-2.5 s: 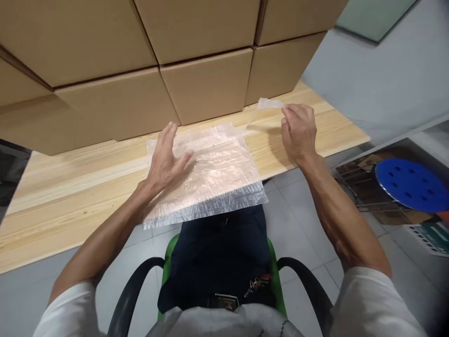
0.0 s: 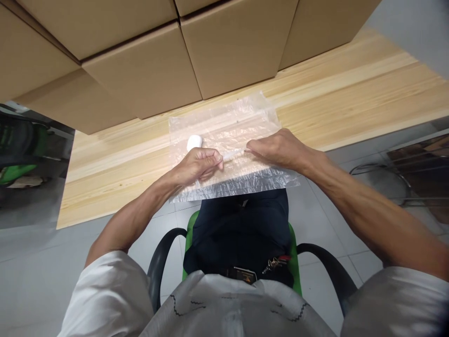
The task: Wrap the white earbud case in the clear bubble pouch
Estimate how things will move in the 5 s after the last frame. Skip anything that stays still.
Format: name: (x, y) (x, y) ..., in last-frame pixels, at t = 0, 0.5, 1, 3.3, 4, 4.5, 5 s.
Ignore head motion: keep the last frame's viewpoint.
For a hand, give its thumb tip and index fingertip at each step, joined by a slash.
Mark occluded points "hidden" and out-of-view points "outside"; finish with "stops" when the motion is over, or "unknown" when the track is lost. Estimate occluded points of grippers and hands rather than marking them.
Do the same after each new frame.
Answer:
thin translucent plastic strip: (234, 154) (237, 159) (240, 163) (224, 158) (317, 96) (326, 76) (319, 85)
left hand: (232, 156)/(221, 170) (233, 167)/(222, 178) (235, 175)/(222, 186) unknown
right hand: (249, 149)/(259, 156) (255, 150)/(260, 155) (258, 151)/(260, 155) (275, 152)/(265, 156) (368, 91)/(358, 97) (375, 85)/(367, 88) (363, 95)/(355, 97)

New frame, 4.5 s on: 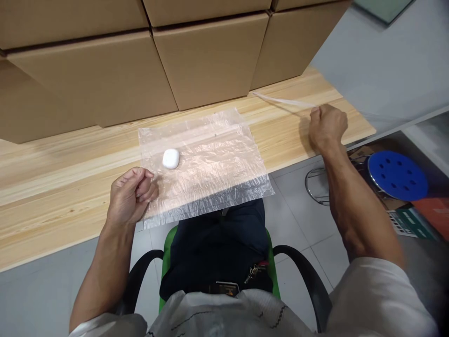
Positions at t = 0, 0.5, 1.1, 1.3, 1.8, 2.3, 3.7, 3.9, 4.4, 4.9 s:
thin translucent plastic strip: (286, 101) (281, 107) (260, 105) (250, 106) (243, 102) (240, 102) (239, 100) (236, 100) (232, 105) (231, 108)
left hand: (146, 169)/(149, 177) (145, 168)/(149, 177) (146, 168)/(150, 178) (145, 168)/(149, 178) (146, 169)/(152, 179) (147, 168)/(153, 178) (152, 170)/(157, 180) (152, 169)/(157, 180) (152, 172)/(158, 184) (154, 173)/(159, 184)
right hand: (320, 112)/(315, 113) (313, 119)/(307, 120) (278, 114)/(281, 116) (269, 113)/(270, 116) (261, 101)/(261, 101) (254, 103)/(253, 96) (240, 111)/(235, 104) (231, 111)/(232, 105) (225, 110)/(233, 106) (224, 108)/(229, 105)

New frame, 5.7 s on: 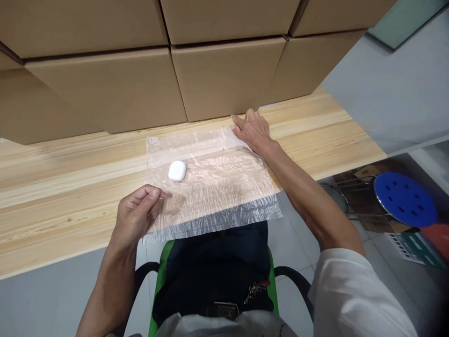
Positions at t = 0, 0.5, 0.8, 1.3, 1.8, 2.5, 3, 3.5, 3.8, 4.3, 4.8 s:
white earbud case: (177, 170) (177, 170) (177, 170) (177, 170) (177, 170) (175, 174) (203, 161) (251, 142) (228, 154) (217, 165) (225, 160)
clear bubble pouch: (210, 183) (210, 183) (210, 183) (210, 183) (210, 183) (210, 183) (210, 183) (210, 183) (210, 183) (222, 181) (223, 178)
thin translucent plastic strip: (232, 134) (233, 138) (246, 126) (269, 105) (268, 105) (267, 109) stops
left hand: (162, 188)/(164, 197) (162, 191)/(165, 197) (163, 190)/(165, 197) (163, 190)/(165, 197) (164, 189)/(165, 198) (166, 182)/(164, 191) (178, 188)/(180, 181) (179, 192)/(182, 184) (184, 192)/(185, 182) (200, 173)/(197, 159) (182, 157)/(175, 141)
right hand: (227, 127)/(232, 119) (225, 126)/(231, 122) (250, 122)/(248, 127) (255, 115)/(252, 115) (258, 117)/(255, 120) (172, 182)/(164, 170) (202, 164)/(196, 159) (250, 146)/(247, 139) (226, 161)/(221, 149) (213, 171)/(205, 160) (220, 167)/(217, 152)

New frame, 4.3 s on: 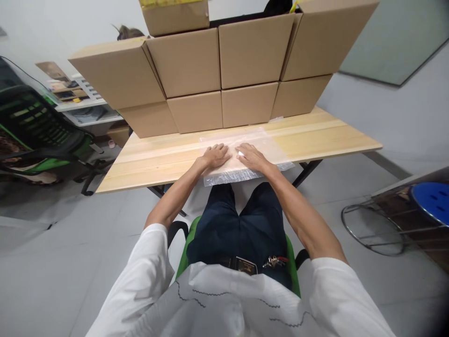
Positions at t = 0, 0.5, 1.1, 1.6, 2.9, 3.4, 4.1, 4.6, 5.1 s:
white earbud case: (241, 154) (246, 150) (260, 145) (261, 146) (216, 156) (223, 154) (225, 154) (224, 153) (228, 146)
left hand: (229, 153)/(227, 149) (218, 146)/(214, 140) (215, 145)/(212, 141) (205, 151)/(204, 145) (201, 168)/(204, 163) (201, 167)/(203, 164) (202, 167)/(204, 166) (203, 168)/(204, 166) (204, 168)/(203, 159)
right hand: (238, 155)/(232, 150) (243, 153)/(241, 146) (257, 147)/(256, 142) (258, 148)/(257, 143) (214, 163)/(206, 149) (223, 160)/(217, 148) (226, 159)/(219, 148) (225, 156)/(220, 150) (226, 150)/(222, 141)

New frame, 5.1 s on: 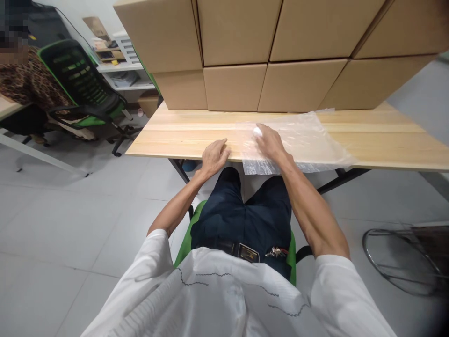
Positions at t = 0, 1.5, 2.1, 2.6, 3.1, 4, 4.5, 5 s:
white earbud case: (258, 131) (235, 153) (237, 155) (235, 154) (238, 155) (239, 155) (239, 156) (257, 138)
left hand: (227, 150)/(228, 141) (224, 141)/(232, 149) (230, 143)/(235, 151) (232, 143)/(233, 150) (231, 146)/(236, 150) (236, 148)/(237, 152) (236, 147)/(238, 152) (231, 140)/(233, 144)
right hand: (255, 136)/(253, 124) (231, 154)/(225, 136) (243, 149)/(226, 137) (233, 162)/(228, 139) (232, 162)/(230, 140) (236, 161)/(228, 149) (235, 160)/(232, 156) (250, 143)/(251, 138)

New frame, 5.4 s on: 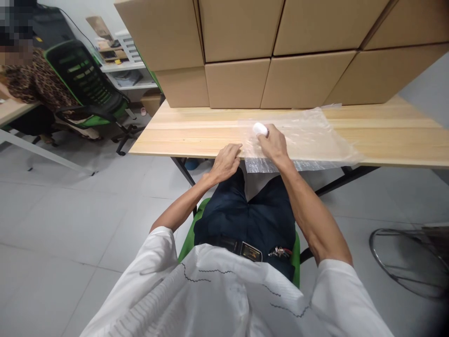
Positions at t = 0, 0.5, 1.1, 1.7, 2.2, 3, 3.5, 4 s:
white earbud case: (260, 129) (254, 135) (251, 138) (249, 142) (250, 141) (252, 143) (254, 141) hidden
clear bubble pouch: (298, 139) (298, 139) (294, 139) (288, 133) stops
left hand: (236, 158)/(243, 147) (243, 161)/(248, 154) (249, 165)/(256, 163) (243, 159)/(247, 145) (246, 156)/(245, 144) (238, 148)/(252, 139) (243, 142)/(254, 139) (241, 127)/(246, 129)
right hand: (260, 135)/(258, 129) (256, 140)/(255, 135) (255, 143)/(252, 137) (254, 148)/(246, 141) (254, 147)/(251, 142) stops

